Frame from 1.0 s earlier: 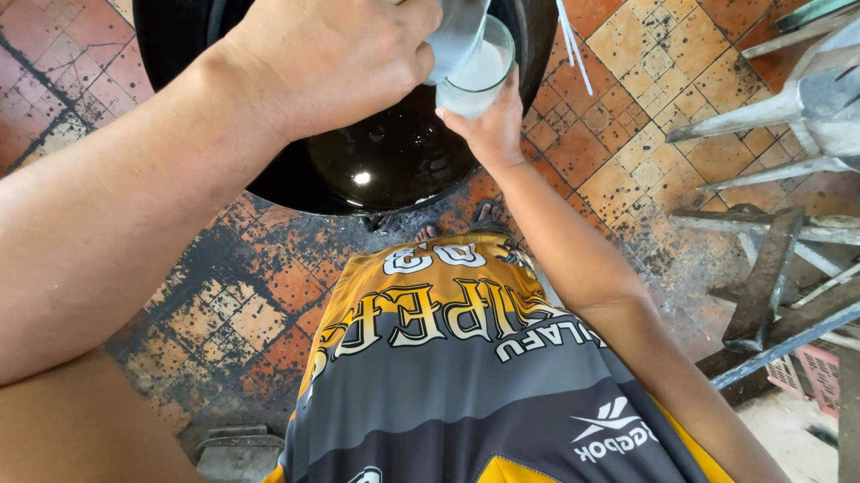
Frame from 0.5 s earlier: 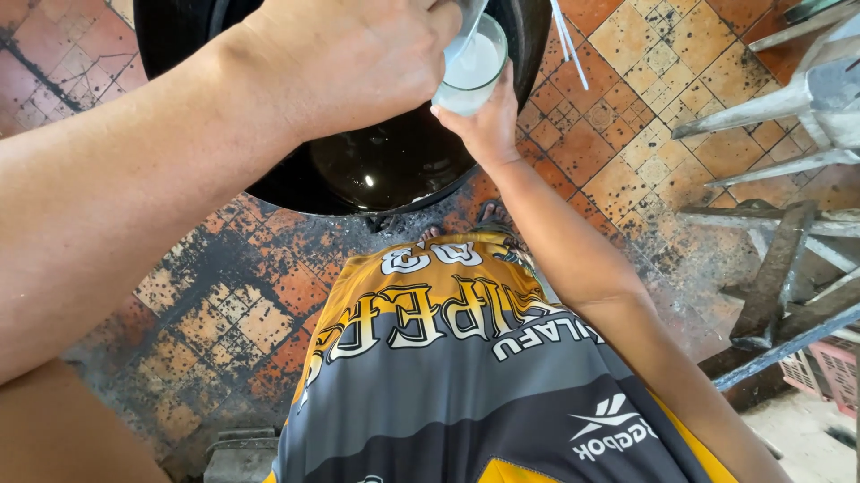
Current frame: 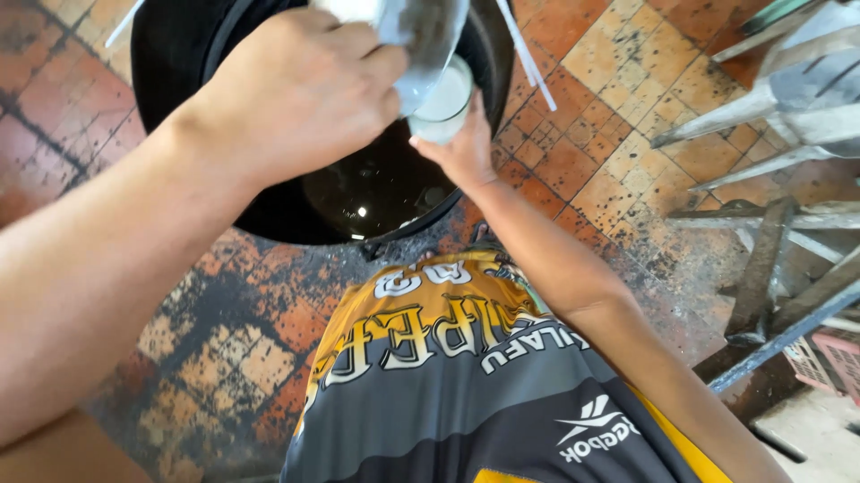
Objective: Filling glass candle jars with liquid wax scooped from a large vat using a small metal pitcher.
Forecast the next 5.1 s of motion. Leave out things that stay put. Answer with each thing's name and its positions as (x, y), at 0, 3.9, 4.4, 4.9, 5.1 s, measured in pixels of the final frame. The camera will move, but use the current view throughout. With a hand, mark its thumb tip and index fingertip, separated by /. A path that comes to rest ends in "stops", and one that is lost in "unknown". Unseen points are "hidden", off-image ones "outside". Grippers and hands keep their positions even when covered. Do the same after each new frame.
tall glass candle jar with white wax: (442, 105) outside outside outside outside
small metal pitcher: (414, 40) hidden hidden outside outside
right hand: (410, 137)/(458, 79) outside outside outside outside

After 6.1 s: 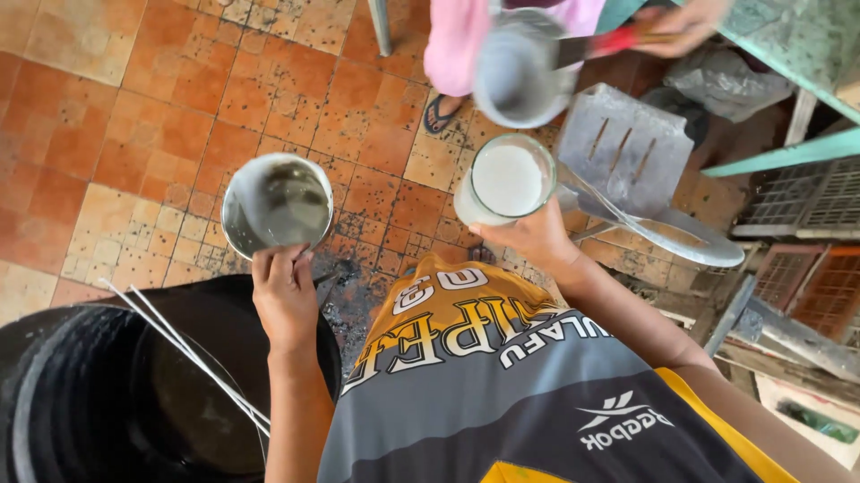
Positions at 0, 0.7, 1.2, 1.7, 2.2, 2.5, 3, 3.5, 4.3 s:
tall glass candle jar with white wax: (504, 184) (544, 182) (617, 83) outside outside outside outside outside outside
small metal pitcher: (278, 208) (330, 234) (422, 182) (370, 71) outside outside outside outside outside
left hand: (302, 248)/(305, 246) (336, 278)/(343, 271) (426, 223)/(430, 219) (390, 111)/(392, 107) outside outside outside outside outside
right hand: (483, 228)/(510, 154) (515, 219)/(546, 162) (582, 132)/(622, 63) (570, 28)/outside outside outside outside outside outside

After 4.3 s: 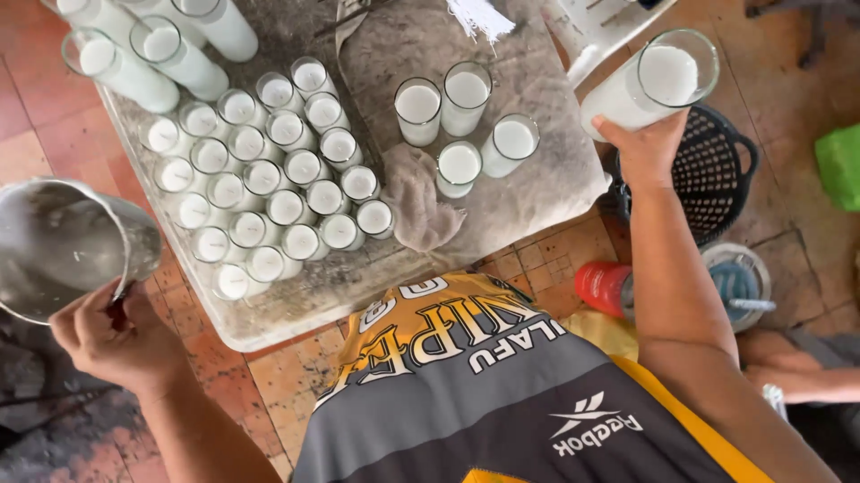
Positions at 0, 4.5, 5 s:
small metal pitcher: (70, 250) outside outside
left hand: (128, 287)/(113, 284) (51, 343)/(41, 341) outside

